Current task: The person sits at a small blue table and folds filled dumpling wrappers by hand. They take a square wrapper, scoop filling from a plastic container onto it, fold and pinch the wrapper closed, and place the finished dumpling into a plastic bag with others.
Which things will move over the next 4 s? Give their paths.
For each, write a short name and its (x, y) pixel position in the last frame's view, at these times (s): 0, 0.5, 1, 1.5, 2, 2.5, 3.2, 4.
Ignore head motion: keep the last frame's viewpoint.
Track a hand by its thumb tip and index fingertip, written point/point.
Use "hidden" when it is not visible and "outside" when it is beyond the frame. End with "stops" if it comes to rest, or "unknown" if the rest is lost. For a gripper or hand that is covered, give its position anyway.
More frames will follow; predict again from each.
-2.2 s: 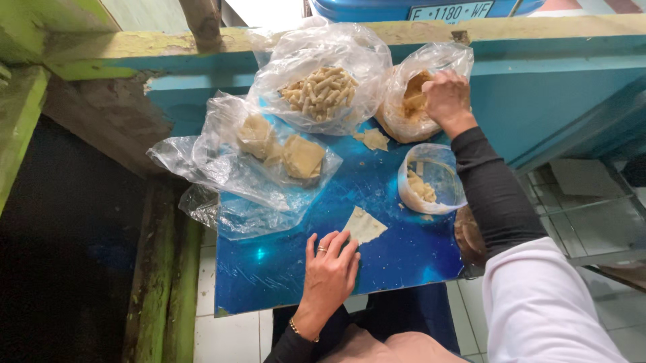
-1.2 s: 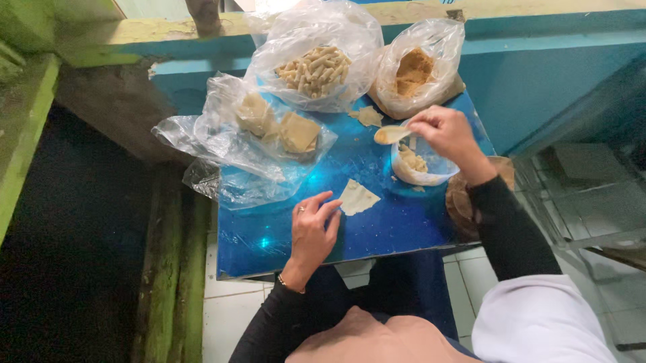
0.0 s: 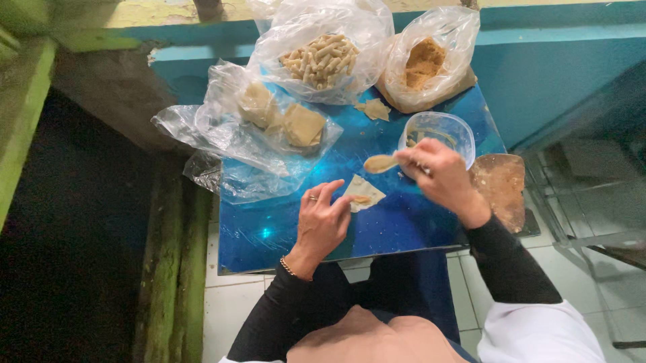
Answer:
small pale plastic spoon: (385, 162) (419, 78) stops
left hand: (346, 209)/(350, 197) (344, 206)/(339, 200) (348, 202)/(344, 200) (357, 212)/(356, 199) (354, 195)/(354, 193) (353, 195)/(351, 193) (359, 202)/(356, 202) (354, 192)/(354, 189)
right hand: (403, 164)/(400, 155) (431, 69)/(437, 69) (379, 197)/(384, 195) (370, 212)/(370, 196) (362, 197)/(366, 192) (361, 195)/(360, 188) (368, 203)/(369, 199) (372, 197)/(361, 178)

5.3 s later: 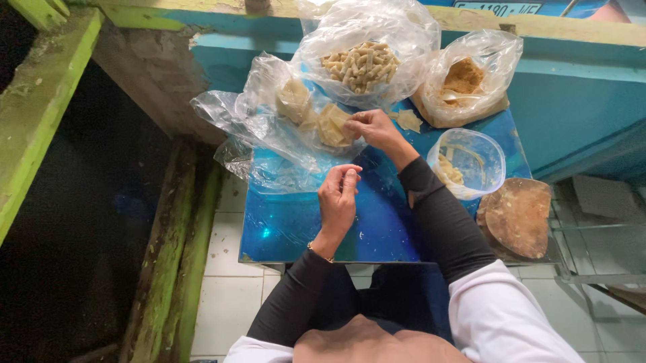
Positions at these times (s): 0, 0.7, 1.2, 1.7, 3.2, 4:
torn pale dumpling wrapper: hidden (377, 146) (386, 195) (334, 207) (403, 217) (394, 227)
square pale dumpling wrapper: (336, 126) (378, 143) (388, 189) (382, 201) stops
left hand: (352, 171)/(358, 170) (358, 172)/(366, 169) (373, 203)/(378, 200) (333, 216)/(335, 205) (393, 223)/(391, 215) (373, 244)/(383, 235)
right hand: (345, 122)/(343, 128) (388, 147)/(385, 145) (410, 186)/(405, 183) (408, 224)/(397, 213) (417, 224)/(410, 217) (450, 191)/(452, 182)

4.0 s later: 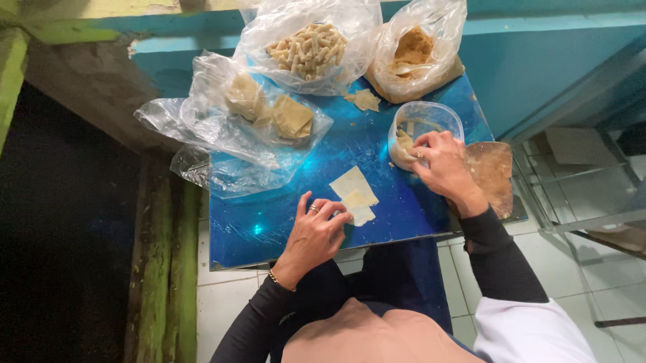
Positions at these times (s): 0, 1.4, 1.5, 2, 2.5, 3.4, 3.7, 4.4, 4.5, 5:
small pale plastic spoon: (408, 68) (408, 68) (408, 68) (408, 68) (406, 66) (423, 60) (425, 61) (412, 61) (405, 63) (419, 61)
left hand: (339, 230)/(348, 219) (342, 220)/(349, 199) (342, 221)/(349, 200) (340, 220)/(343, 201) (337, 214)/(343, 195) (341, 208)/(342, 193) stops
right hand: (411, 166)/(411, 156) (364, 182)/(351, 167) (366, 184)/(350, 167) (378, 205)/(357, 188) (411, 62)/(415, 57) (444, 55)/(443, 54) (445, 55)/(445, 55) (423, 53)/(424, 55) (413, 55)/(415, 58) (439, 57)/(437, 59)

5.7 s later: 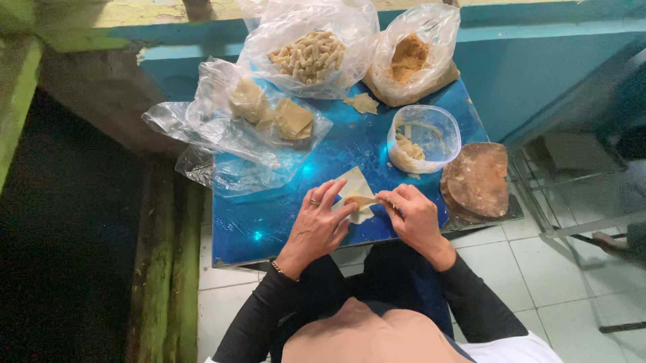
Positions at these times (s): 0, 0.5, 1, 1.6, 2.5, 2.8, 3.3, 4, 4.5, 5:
small pale plastic spoon: (363, 201) (365, 198) (409, 65) (408, 74) stops
torn pale dumpling wrapper: (359, 212) (359, 212) (359, 212) (354, 210) (357, 213) (357, 214) (353, 206) (355, 203) (354, 198) (359, 194)
left hand: (347, 222)/(354, 204) (345, 223)/(354, 206) (330, 204)/(327, 197) (337, 208)/(330, 207) (350, 213)/(346, 202) (350, 221)/(348, 213) (349, 213)/(346, 208) (349, 203)/(347, 202) (351, 200)/(347, 198) (351, 196)/(349, 195)
right hand: (383, 202)/(378, 196) (388, 198)/(382, 192) (437, 60)/(437, 65) (370, 213)/(377, 210) (365, 213)/(371, 203) (359, 224)/(361, 209) (357, 207)/(359, 203) (355, 201)/(359, 198) (356, 196)/(360, 192) (359, 195)/(361, 191)

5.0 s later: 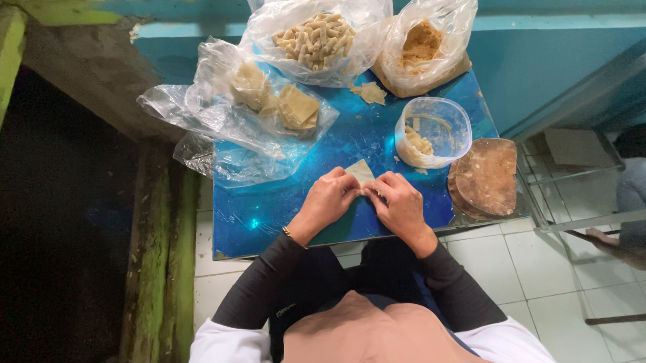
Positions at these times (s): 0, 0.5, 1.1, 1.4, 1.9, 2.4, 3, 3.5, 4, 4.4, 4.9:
torn pale dumpling wrapper: (363, 189) (362, 187) (366, 193) (368, 193) (370, 196) (371, 200) (361, 220) (358, 219) (352, 215) (351, 204) hidden
left hand: (357, 191)/(354, 190) (358, 185)/(357, 180) (356, 198)/(354, 195) (356, 194)/(355, 190) (366, 197)/(361, 192) (365, 205)/(363, 201) (362, 227)/(358, 221) (353, 226)/(351, 223) (348, 222)/(349, 210) (349, 210)/(346, 207) (339, 191)/(339, 191)
right hand: (365, 191)/(367, 186) (368, 194)/(366, 188) (369, 184)/(368, 180) (370, 181)/(368, 177) (378, 195)/(376, 190) (375, 201)/(376, 194) (377, 198)/(377, 191) (360, 228)/(363, 222) (360, 219)/(362, 214) (353, 215)/(357, 205) (332, 19)/(327, 13)

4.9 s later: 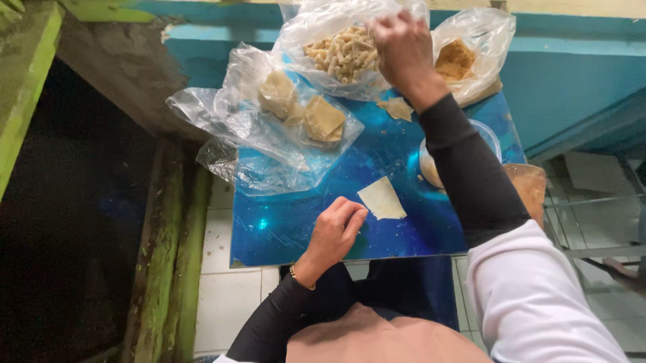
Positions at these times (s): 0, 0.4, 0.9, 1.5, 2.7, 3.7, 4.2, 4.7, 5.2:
small pale plastic spoon: (452, 84) (452, 84) (452, 84) (452, 84) (440, 83) (413, 173) (399, 198) (441, 127) hidden
left hand: (364, 212)/(363, 211) (376, 231)/(374, 214) (377, 230)/(377, 213) (373, 230)/(371, 212) (369, 222)/(365, 214) (369, 213)/(373, 197) (375, 217)/(390, 203) (365, 202)/(363, 194) (367, 199)/(363, 196)
right hand: (370, 36)/(365, 30) (441, 157)/(435, 139) (447, 185)/(449, 178) (411, 201)/(392, 184) (441, 91)/(450, 86) (444, 172)/(442, 169) (423, 200)/(422, 196) (478, 128)/(474, 129) (435, 89)/(442, 75)

